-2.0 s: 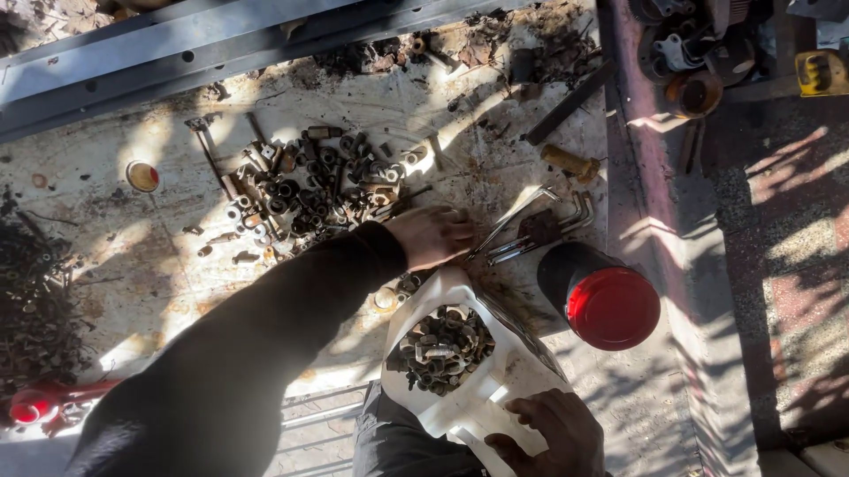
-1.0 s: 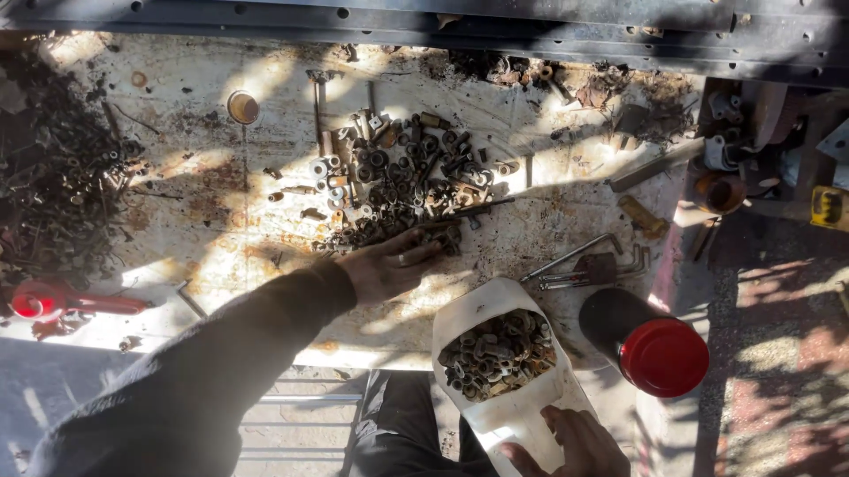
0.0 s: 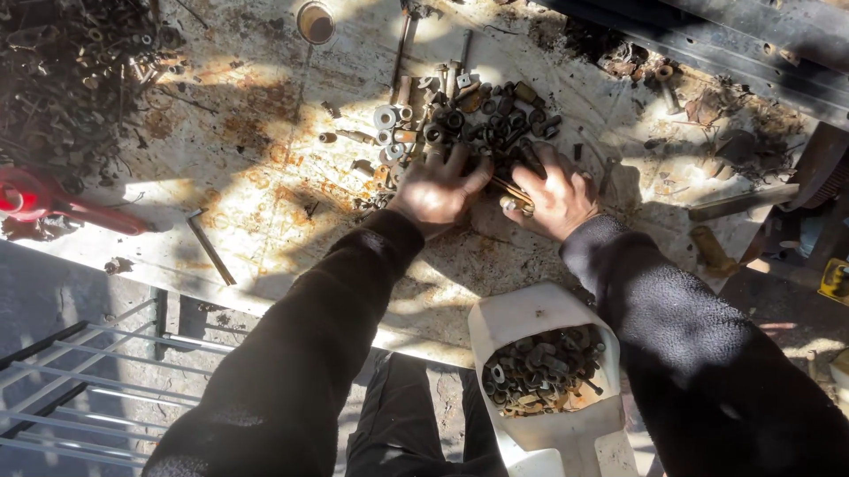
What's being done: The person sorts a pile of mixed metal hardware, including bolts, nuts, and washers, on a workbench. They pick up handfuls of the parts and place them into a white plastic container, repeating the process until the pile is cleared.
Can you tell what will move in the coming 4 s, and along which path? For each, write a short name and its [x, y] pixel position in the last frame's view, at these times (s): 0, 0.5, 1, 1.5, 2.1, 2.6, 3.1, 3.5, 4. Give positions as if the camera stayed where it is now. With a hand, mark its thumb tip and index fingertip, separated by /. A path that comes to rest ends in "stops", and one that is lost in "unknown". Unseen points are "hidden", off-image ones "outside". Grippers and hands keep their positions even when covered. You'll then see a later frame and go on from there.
white plastic jug with cut opening: [550, 391] [550, 391] [550, 391] [550, 391] [550, 391] [527, 404] [507, 416] [519, 414] [526, 447]
handful of bolts, nuts and washers: [494, 188] [556, 331] outside outside outside hidden hidden hidden hidden
left hand: [475, 185]/[493, 161] [506, 301]/[520, 287] outside/[580, 467] outside outside [566, 417]/[542, 372] [534, 406]/[513, 398] [529, 393]/[501, 385] [452, 307]/[418, 235]
right hand: [512, 207]/[522, 174] [537, 328]/[558, 287] outside/[550, 445] outside/[565, 471] outside/[584, 470] outside/[583, 470] outside outside outside

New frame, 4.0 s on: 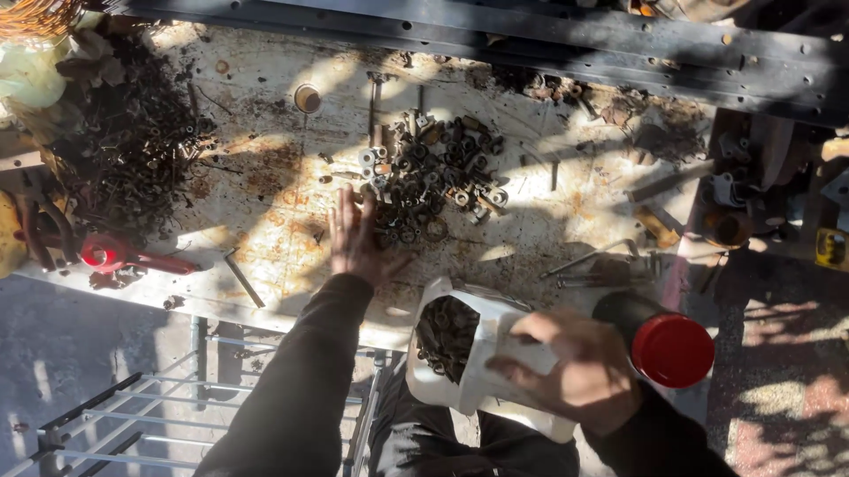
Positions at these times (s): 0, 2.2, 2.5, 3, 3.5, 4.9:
white plastic jug with cut opening: [488, 360] [485, 344] stops
pile of mixed bolts, nuts and washers: [427, 172] [427, 172] [434, 168] [422, 176] [418, 182] [327, 192]
left hand: [413, 254]/[373, 188] [376, 232]/[312, 185] [377, 189]/[324, 133] [365, 133]/[363, 122] [408, 219]/[370, 149] [401, 368]/[371, 338]
right hand: [483, 364]/[524, 308] [393, 315]/[398, 295] [414, 187]/[437, 111] [392, 112]/[382, 88] [426, 208]/[392, 144] [357, 340]/[361, 334]

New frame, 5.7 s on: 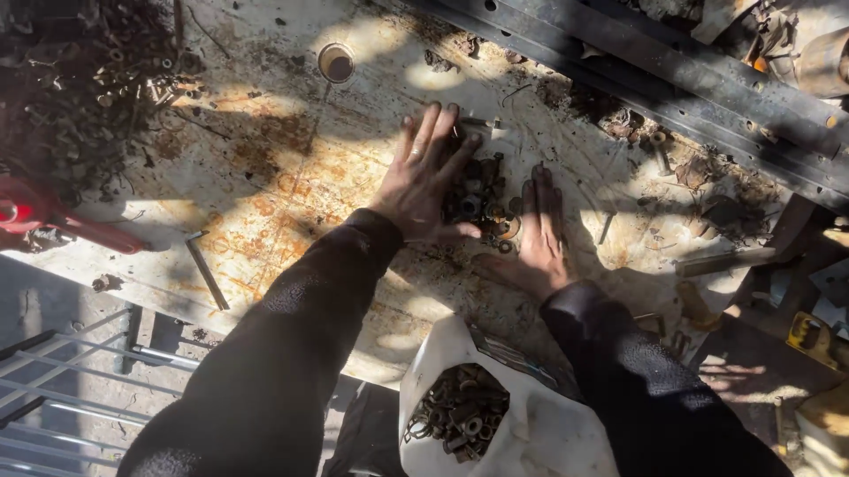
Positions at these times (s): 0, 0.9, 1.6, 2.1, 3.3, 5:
pile of mixed bolts, nuts and washers: [480, 199] [473, 198] [435, 240] [435, 240] [506, 211] [449, 202]
left hand: [482, 240]/[477, 132] [462, 187]/[462, 172] outside/[446, 453] [430, 459]/[438, 433] [499, 210]/[489, 196] [440, 411]/[436, 403]
right hand: [515, 208]/[525, 182] [492, 191]/[501, 184] [458, 447]/[443, 429] [443, 404]/[433, 394] [512, 232]/[528, 227] [467, 400]/[470, 389]

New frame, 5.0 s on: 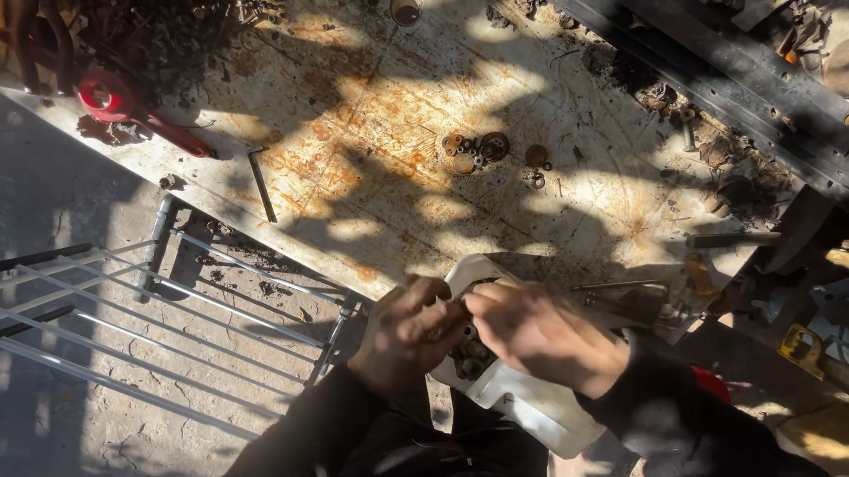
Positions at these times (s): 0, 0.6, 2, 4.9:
left hand: [461, 314]/[459, 306] [463, 167]/[472, 146] [460, 137]/[456, 133] [467, 160]/[471, 155]
right hand: [486, 316]/[489, 310] [541, 180]/[534, 184] [526, 141]/[527, 151] [517, 303]/[525, 310]

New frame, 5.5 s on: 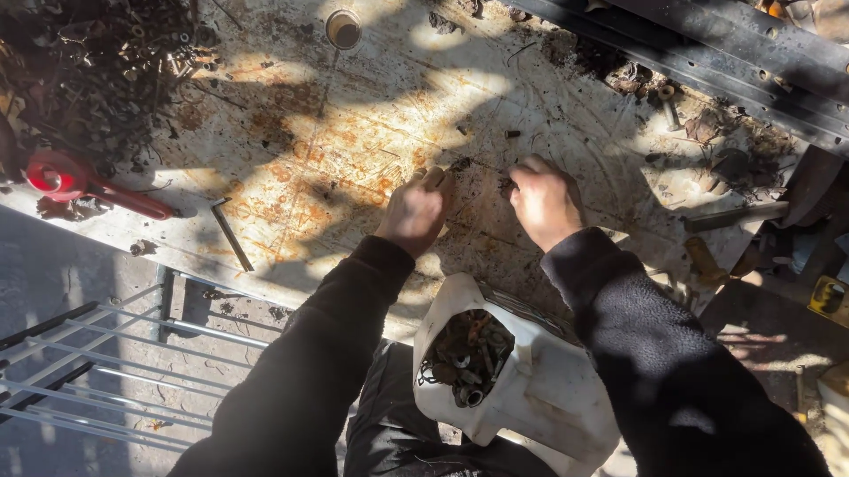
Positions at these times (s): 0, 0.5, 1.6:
left hand: [438, 199]/[442, 199] [467, 359]/[477, 347] [444, 190]/[445, 186]
right hand: [512, 194]/[512, 181] [501, 339]/[504, 336] [477, 175]/[476, 166]

